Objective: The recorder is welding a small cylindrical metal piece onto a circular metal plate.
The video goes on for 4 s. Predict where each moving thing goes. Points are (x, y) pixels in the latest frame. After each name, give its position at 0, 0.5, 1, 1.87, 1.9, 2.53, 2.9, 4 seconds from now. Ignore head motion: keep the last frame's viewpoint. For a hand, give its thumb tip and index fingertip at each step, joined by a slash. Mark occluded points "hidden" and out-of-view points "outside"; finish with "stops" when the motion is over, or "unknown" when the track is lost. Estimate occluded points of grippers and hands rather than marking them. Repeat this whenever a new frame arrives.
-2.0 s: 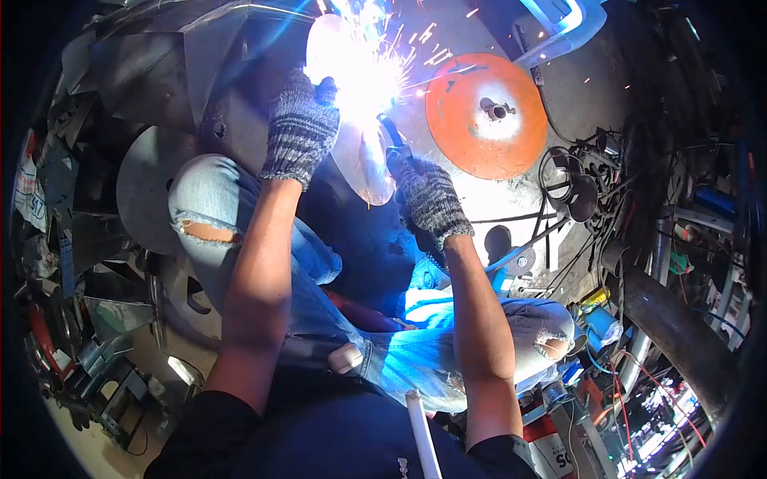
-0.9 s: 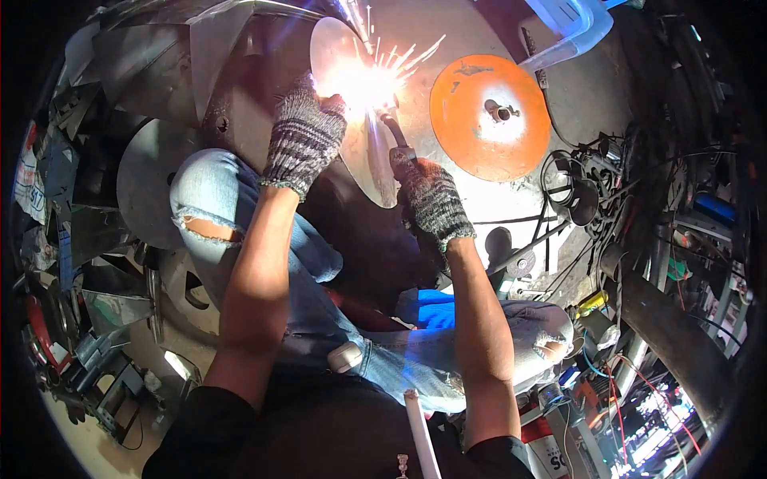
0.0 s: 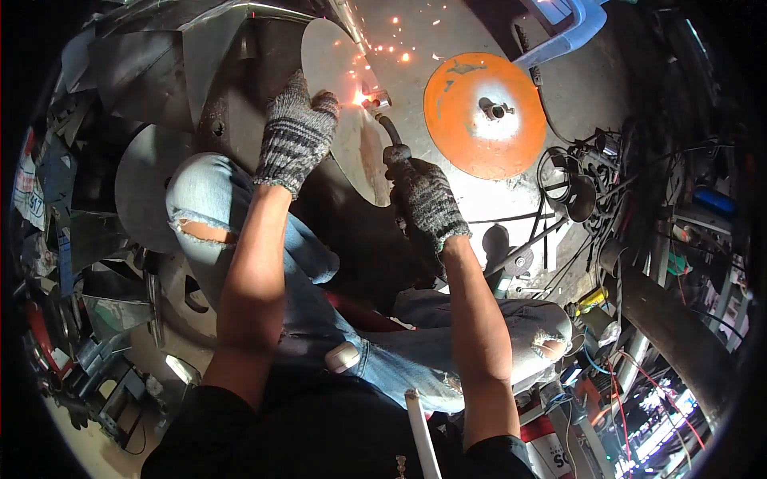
right hand: (395, 160)/(391, 180) (393, 180)/(388, 172) (390, 165)/(390, 176) (396, 179)/(391, 163) (395, 175)/(392, 164) (406, 189)/(396, 153) (399, 188)/(390, 165) (400, 190)/(390, 162)

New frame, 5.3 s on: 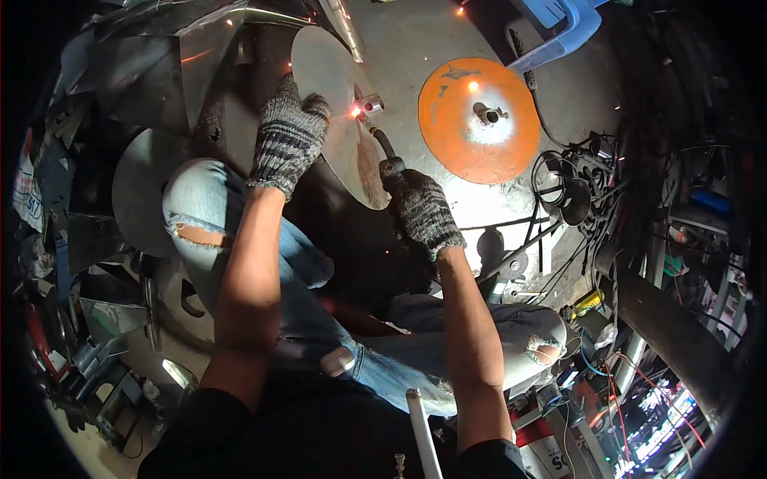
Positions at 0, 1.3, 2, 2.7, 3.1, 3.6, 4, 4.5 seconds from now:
welding torch: (391, 157) (412, 149) (393, 164) (394, 164) (411, 151) (394, 152) stops
left hand: (317, 95)/(303, 81) (340, 142)/(325, 122) (320, 87)/(299, 70) (320, 78)/(299, 59) (340, 128)/(323, 91) (329, 92)/(307, 64) stops
right hand: (384, 183)/(389, 187) (400, 168)/(406, 182) (396, 194)/(388, 183) (377, 190)/(390, 177) (405, 161)/(407, 185) (388, 174)/(392, 180) (386, 161)/(390, 178) (388, 158)/(393, 179)

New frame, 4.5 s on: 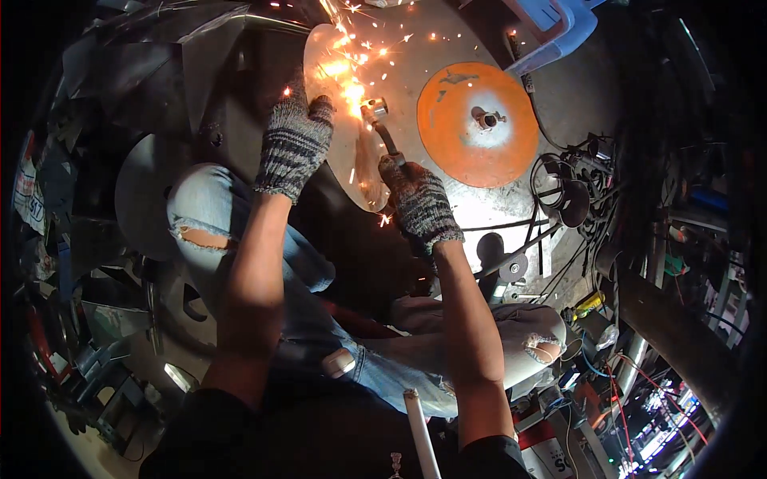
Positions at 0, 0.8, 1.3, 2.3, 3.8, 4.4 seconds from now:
welding torch: (392, 153) (395, 156) (392, 154) (390, 155) (481, 180) (441, 156)
right hand: (390, 162)/(395, 183) (396, 192)/(390, 171) (391, 169)/(392, 172) (385, 178)/(394, 174) (436, 194)/(472, 166) (441, 172)/(454, 170)

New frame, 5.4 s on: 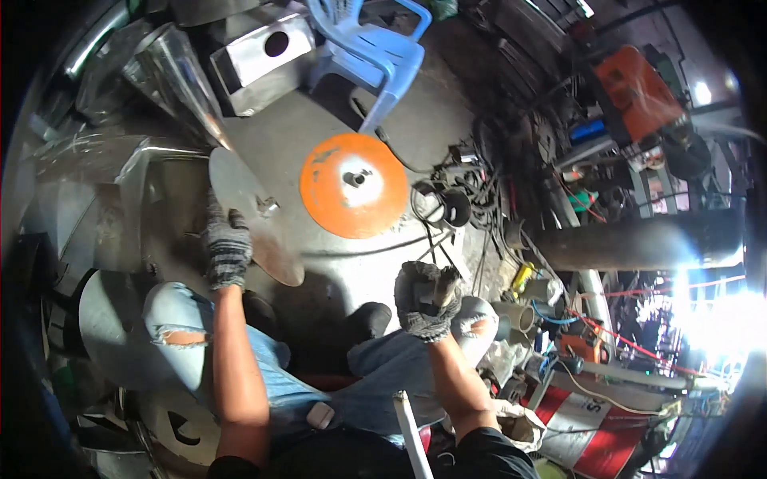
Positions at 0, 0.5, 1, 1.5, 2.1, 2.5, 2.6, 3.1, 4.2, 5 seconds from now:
welding torch: (446, 287) (444, 335) (328, 232) (305, 243) stops
left hand: (238, 210)/(217, 190) (239, 205)/(219, 188) (251, 219)/(234, 207) (243, 201)/(225, 195) stops
right hand: (399, 283)/(405, 264) (391, 302)/(395, 289) (333, 252)/(345, 236) (306, 254)/(318, 260) (308, 259)/(305, 249) (304, 254)/(306, 252) (306, 258)/(305, 250) (319, 263)/(306, 245) (306, 246)/(310, 269) (308, 254)/(316, 267)

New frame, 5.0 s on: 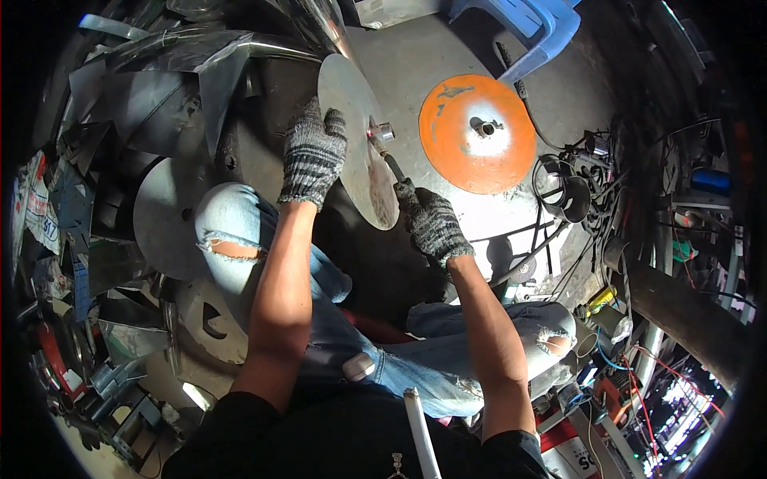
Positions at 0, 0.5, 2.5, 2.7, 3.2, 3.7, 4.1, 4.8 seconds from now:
welding torch: (401, 180) (423, 160) (407, 171) (403, 173) stops
left hand: (335, 112)/(317, 101) (321, 101)/(306, 93) (345, 92)/(331, 88) (342, 92)/(326, 87) (345, 94)/(325, 86) (341, 98)/(325, 91) stops
right hand: (403, 191)/(408, 207) (425, 174)/(421, 194) (402, 192)/(405, 181) (403, 188)/(402, 192) (408, 212)/(401, 170) (412, 207)/(399, 157) (404, 178)/(403, 198) (411, 210)/(401, 177)

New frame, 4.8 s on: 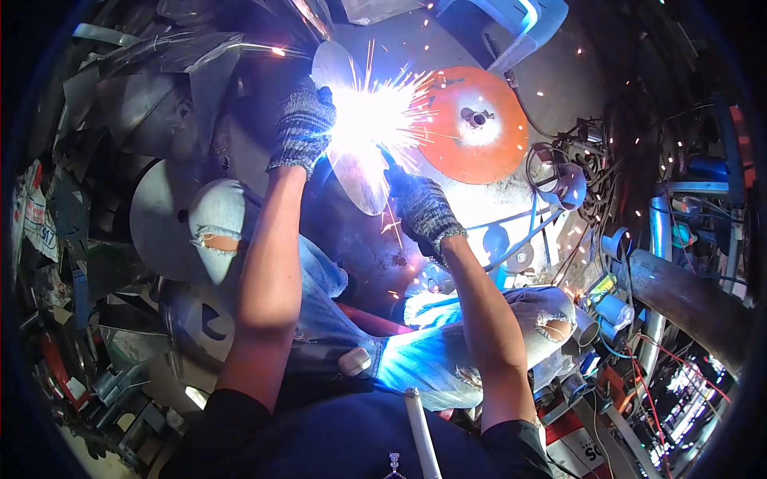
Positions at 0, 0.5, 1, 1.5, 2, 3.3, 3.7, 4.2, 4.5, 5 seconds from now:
right hand: (402, 201)/(389, 168) (402, 196)/(385, 163) (393, 193)/(393, 189) (400, 195)/(389, 157) (390, 178)/(390, 183) (386, 183)/(391, 190) (399, 198)/(388, 177) (390, 183)/(392, 185) (393, 189)/(389, 177) (398, 199)/(385, 172)

